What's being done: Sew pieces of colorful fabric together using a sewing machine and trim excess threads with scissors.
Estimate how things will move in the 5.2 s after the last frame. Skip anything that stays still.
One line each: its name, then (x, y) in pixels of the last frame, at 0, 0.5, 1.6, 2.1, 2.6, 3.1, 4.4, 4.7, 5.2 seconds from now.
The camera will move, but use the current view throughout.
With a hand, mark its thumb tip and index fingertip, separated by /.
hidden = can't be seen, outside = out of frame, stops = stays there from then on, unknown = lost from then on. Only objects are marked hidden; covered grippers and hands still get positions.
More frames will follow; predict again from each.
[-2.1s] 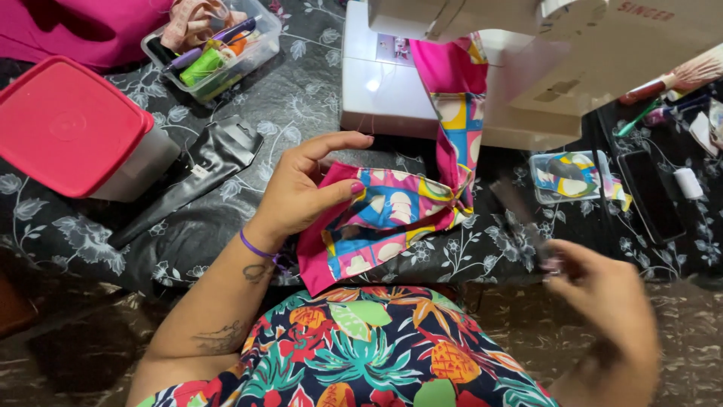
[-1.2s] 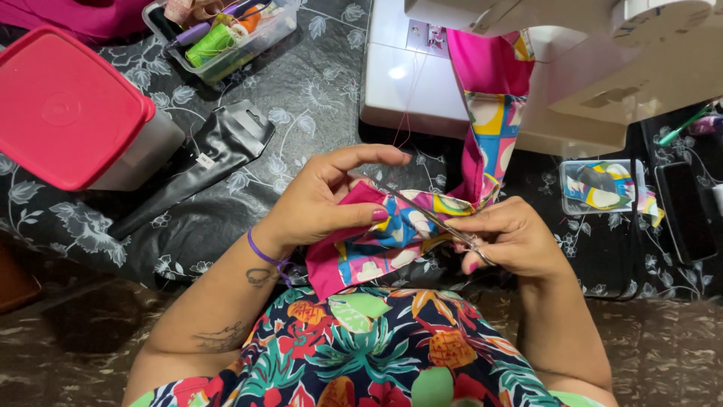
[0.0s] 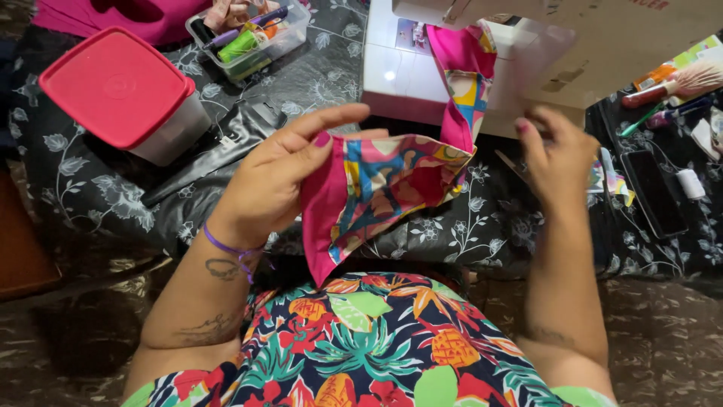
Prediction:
colorful patterned fabric with pink trim: (418, 164) (411, 157) (393, 183) (391, 176) (388, 178) (387, 178) (413, 215) (415, 223) (415, 213)
left hand: (331, 146)/(365, 115) (320, 316)/(373, 319) (281, 163)/(304, 158) (282, 156)/(307, 148) (287, 149)/(307, 142) (284, 141)/(297, 133) (343, 131)/(337, 77) (337, 191)/(328, 136) (335, 161)/(325, 121)
right hand: (521, 124)/(525, 114) (457, 70)/(481, 35) (465, 61)/(461, 59) (453, 55)/(452, 60) (443, 67)/(447, 69) (443, 58)/(451, 62) (426, 141)/(433, 121) (445, 161)/(452, 144) (474, 171)/(480, 159)

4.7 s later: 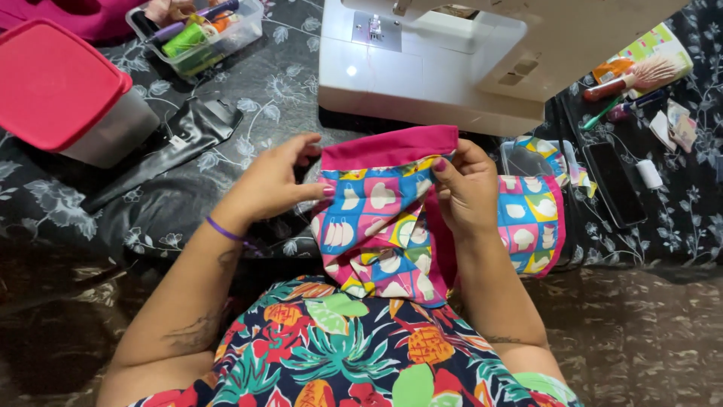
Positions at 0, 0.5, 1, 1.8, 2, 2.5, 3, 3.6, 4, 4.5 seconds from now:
colorful patterned fabric with pink trim: (407, 220) (407, 212) (391, 209) (389, 216) (390, 216) (389, 221) (393, 215) (401, 212) (401, 208) (383, 155)
left hand: (329, 191)/(318, 136) (326, 161)/(315, 121) (294, 138)/(299, 136) (282, 154)/(287, 171) (292, 169)/(261, 148) (294, 192)/(297, 172) (290, 190)/(287, 162) (307, 182)/(286, 144) (300, 163)/(284, 139) (263, 55)/(211, 35)
right hand: (435, 159)/(441, 143) (463, 168)/(468, 156) (456, 187)/(458, 175) (461, 175)/(455, 178) (463, 176)/(453, 176) (470, 184)/(470, 165) (474, 173)/(502, 142) (477, 168)/(498, 140) (456, 162)/(466, 137) (482, 109)/(515, 4)

